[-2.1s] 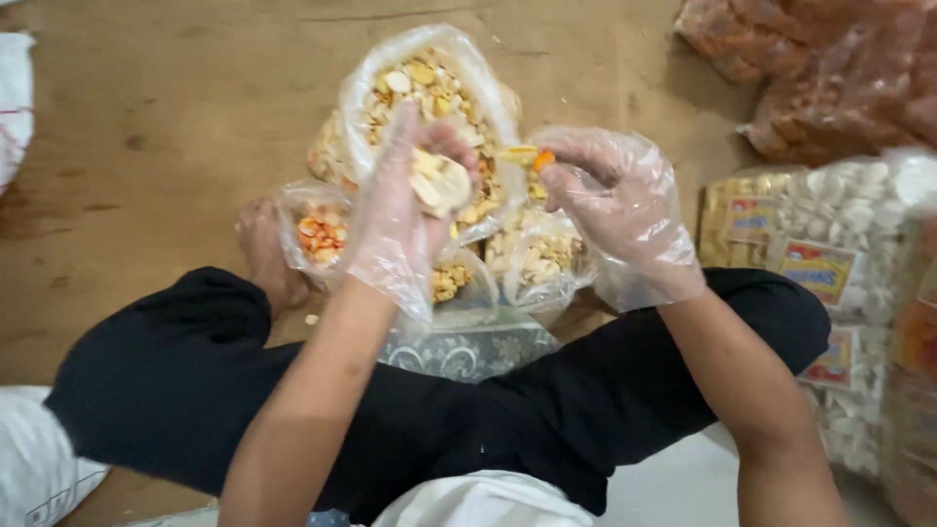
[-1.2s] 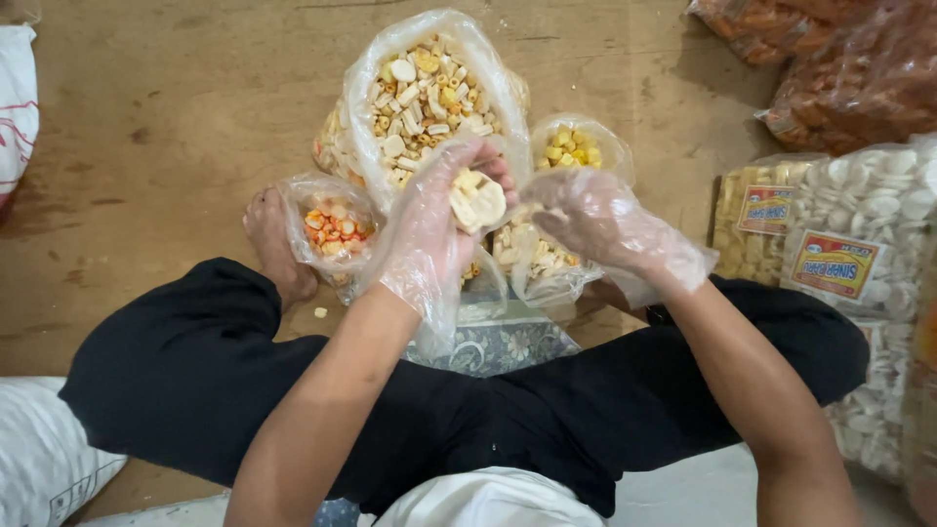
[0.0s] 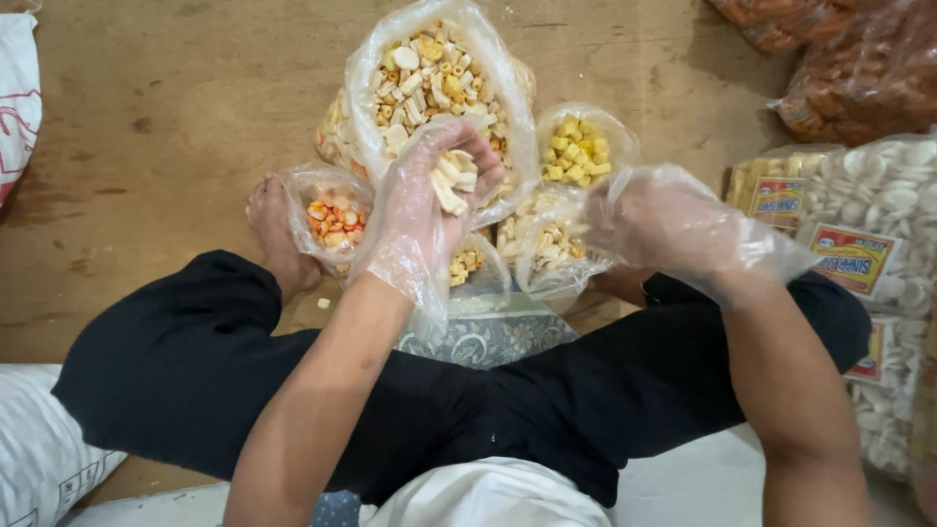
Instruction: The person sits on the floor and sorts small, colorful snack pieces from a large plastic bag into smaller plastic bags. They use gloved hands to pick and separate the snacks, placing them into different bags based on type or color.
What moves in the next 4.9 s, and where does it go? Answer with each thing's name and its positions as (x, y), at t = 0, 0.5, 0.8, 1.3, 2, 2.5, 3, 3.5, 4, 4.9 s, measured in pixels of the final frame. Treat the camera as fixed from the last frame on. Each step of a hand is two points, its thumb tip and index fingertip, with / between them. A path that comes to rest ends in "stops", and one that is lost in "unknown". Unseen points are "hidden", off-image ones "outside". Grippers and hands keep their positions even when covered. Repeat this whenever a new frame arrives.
handful of pale snack pieces: (454, 180) (480, 205) (487, 207) (498, 212) (515, 219) (515, 217) (474, 216) (497, 209) (496, 193) (494, 164)
left hand: (461, 124)/(468, 127) (526, 194)/(528, 201) (550, 232)/(564, 225) (554, 271)/(579, 215) (552, 262)/(567, 231) (553, 253)/(565, 222) (504, 181)/(510, 157) (518, 174)/(521, 165) (530, 153)/(528, 149) (492, 117)/(503, 130)
right hand: (628, 237)/(620, 228) (563, 201)/(554, 181) (533, 214)/(514, 197) (543, 240)/(521, 219) (534, 216)/(520, 204) (556, 199)/(539, 189) (612, 220)/(616, 199) (581, 232)/(574, 212) (508, 205)/(497, 182) (605, 202)/(595, 188)

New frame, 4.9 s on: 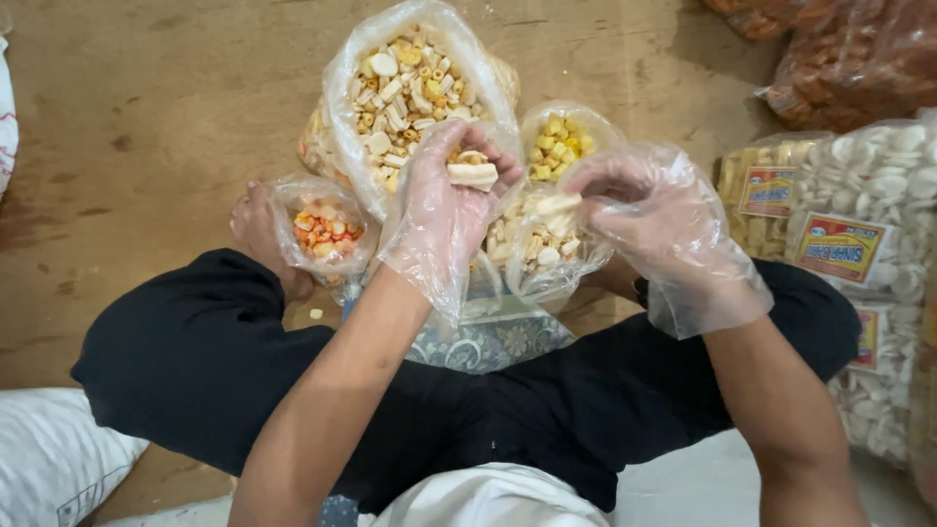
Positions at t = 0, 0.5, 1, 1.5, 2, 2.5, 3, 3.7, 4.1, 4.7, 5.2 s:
handful of pale snack pieces: (470, 170) (450, 185) (482, 167) (466, 176) (455, 179) hidden hidden (425, 199) (486, 204) (494, 189) (475, 189)
left hand: (464, 122)/(477, 136) (447, 136)/(452, 147) (502, 129)/(500, 135) (482, 142)/(486, 125) (406, 193)/(468, 165) (477, 163)/(477, 147) (492, 177)/(487, 151) (422, 198)/(421, 180) (487, 202)/(488, 186) (491, 193)/(493, 170) (494, 181)/(501, 168)
right hand: (581, 207)/(571, 192) (573, 254)/(580, 247) (482, 183)/(495, 150) (469, 194)/(473, 166) (449, 188)/(441, 152) (497, 202)/(476, 194) (510, 212)/(491, 194) (546, 236)/(545, 201) (501, 234)/(503, 175) (482, 206)/(466, 180) (519, 215)/(513, 194)

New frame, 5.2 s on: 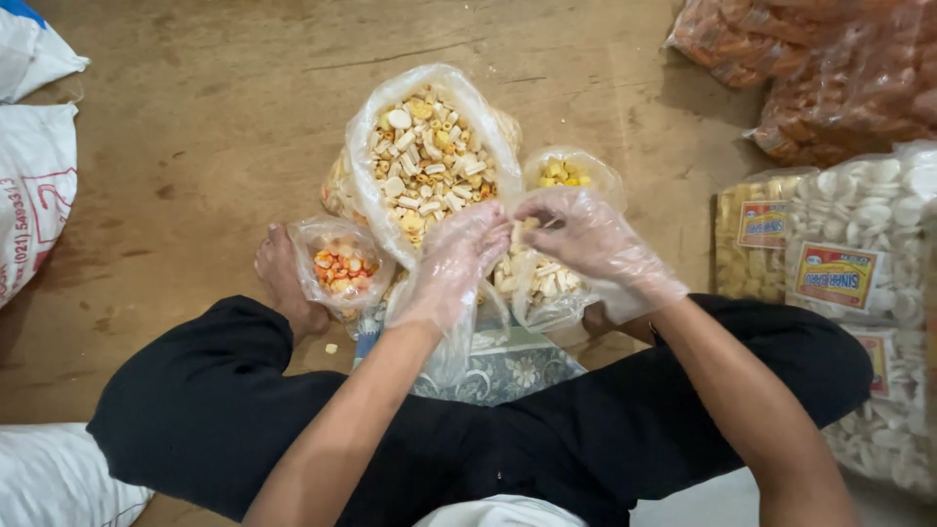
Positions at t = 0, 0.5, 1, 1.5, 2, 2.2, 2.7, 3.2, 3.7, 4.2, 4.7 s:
left hand: (496, 216)/(502, 205) (448, 202)/(476, 193) (473, 184)/(494, 185) (410, 182)/(430, 184) (421, 192)/(437, 194) (435, 193)/(449, 194) (404, 171)/(416, 171) (435, 241)/(433, 246) (448, 245)/(449, 224) (449, 238)/(454, 241) (446, 220)/(444, 210)
right hand: (520, 246)/(514, 227) (568, 262)/(570, 238) (476, 241)/(477, 230) (540, 267)/(545, 262) (609, 234)/(597, 236) (629, 229)/(601, 231) (545, 285)/(551, 287) (499, 234)/(497, 225) (455, 224)/(476, 224) (470, 229)/(481, 228) (471, 220)/(467, 206)

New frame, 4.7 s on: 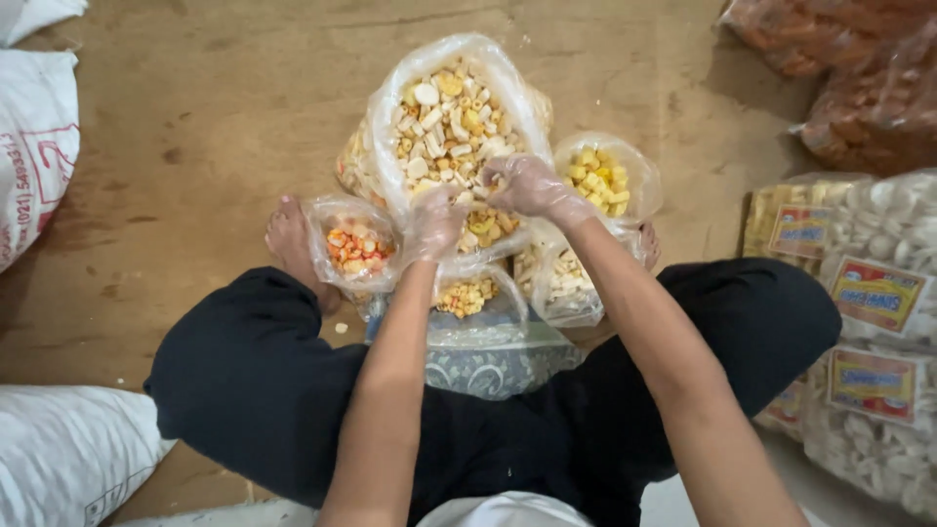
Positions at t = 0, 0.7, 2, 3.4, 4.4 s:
handful of mixed snack pieces: (463, 196) (453, 166) (482, 162) (461, 198) (481, 212)
left hand: (466, 205)/(465, 194) (432, 117)/(461, 139) (482, 124)/(479, 105) (469, 168)/(467, 146) (497, 172)/(491, 191)
right hand: (494, 209)/(491, 193) (445, 166)/(434, 158) (502, 153)/(492, 135) (526, 212)/(520, 157) (503, 212)/(506, 200)

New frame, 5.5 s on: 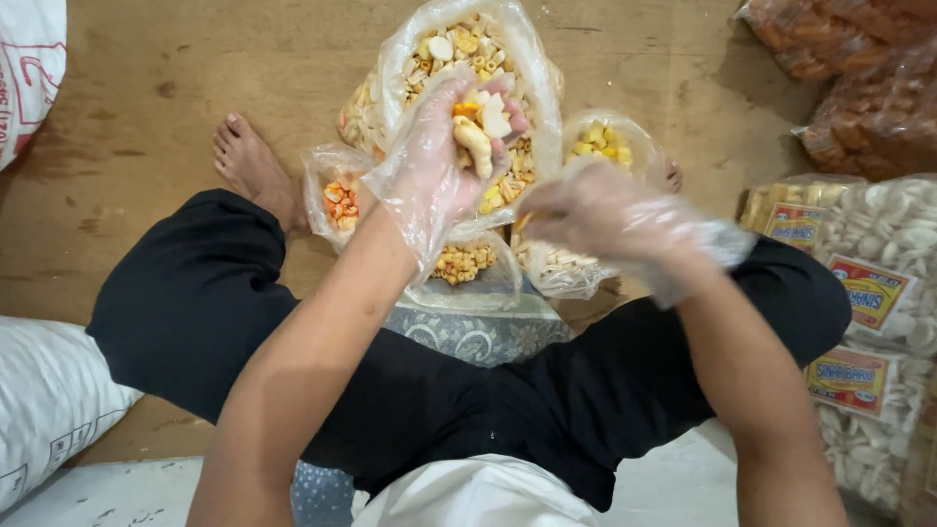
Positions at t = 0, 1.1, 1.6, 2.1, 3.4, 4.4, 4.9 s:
handful of mixed snack pieces: (477, 129) (494, 143) (495, 147) (494, 142) (480, 153) (500, 142) (549, 143)
left hand: (475, 80)/(501, 86) (495, 94)/(512, 118) (514, 98)/(511, 124) (489, 94)/(517, 119) (476, 106)/(500, 114) (492, 107)/(517, 108) (544, 111)/(562, 116)
right hand: (526, 225)/(517, 219) (524, 163)/(533, 109) (517, 143)/(513, 139) (527, 130)/(544, 156) (520, 210)/(515, 157) (628, 222)/(617, 188) (554, 172)/(558, 117)

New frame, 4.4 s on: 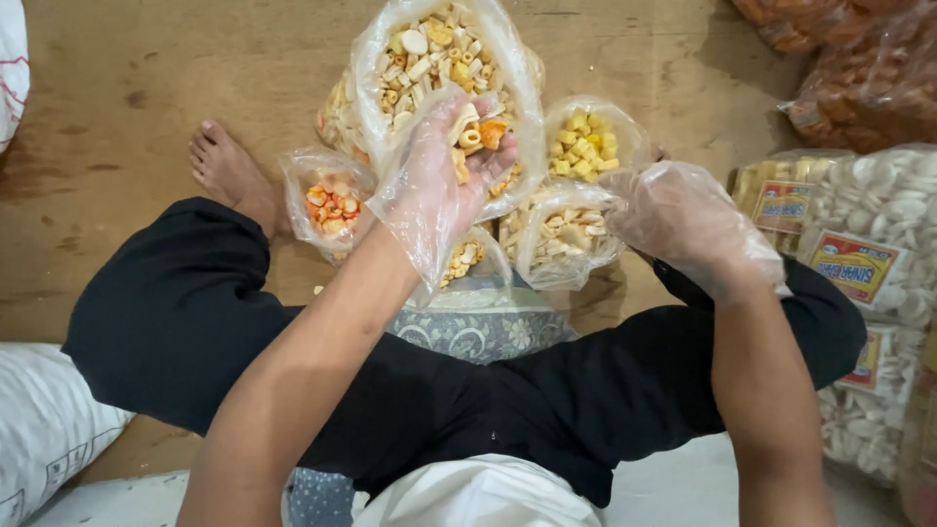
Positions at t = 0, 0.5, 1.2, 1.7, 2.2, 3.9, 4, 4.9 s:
handful of mixed snack pieces: (474, 139) (525, 137) (459, 146) (478, 144) (466, 145) (465, 127) (465, 133) (474, 154)
left hand: (464, 104)/(489, 104) (517, 105)/(536, 108) (443, 90)/(453, 108) (475, 109)/(493, 111) (477, 106)/(467, 113) (485, 73)/(489, 68) (480, 81)/(489, 72) (476, 61)/(508, 94)
right hand: (610, 214)/(597, 179) (529, 169)/(530, 112) (464, 163)/(461, 132) (494, 140)/(491, 142) (472, 149)/(494, 149) (516, 208)/(531, 212) (477, 254)/(502, 272) (469, 180)/(473, 132)

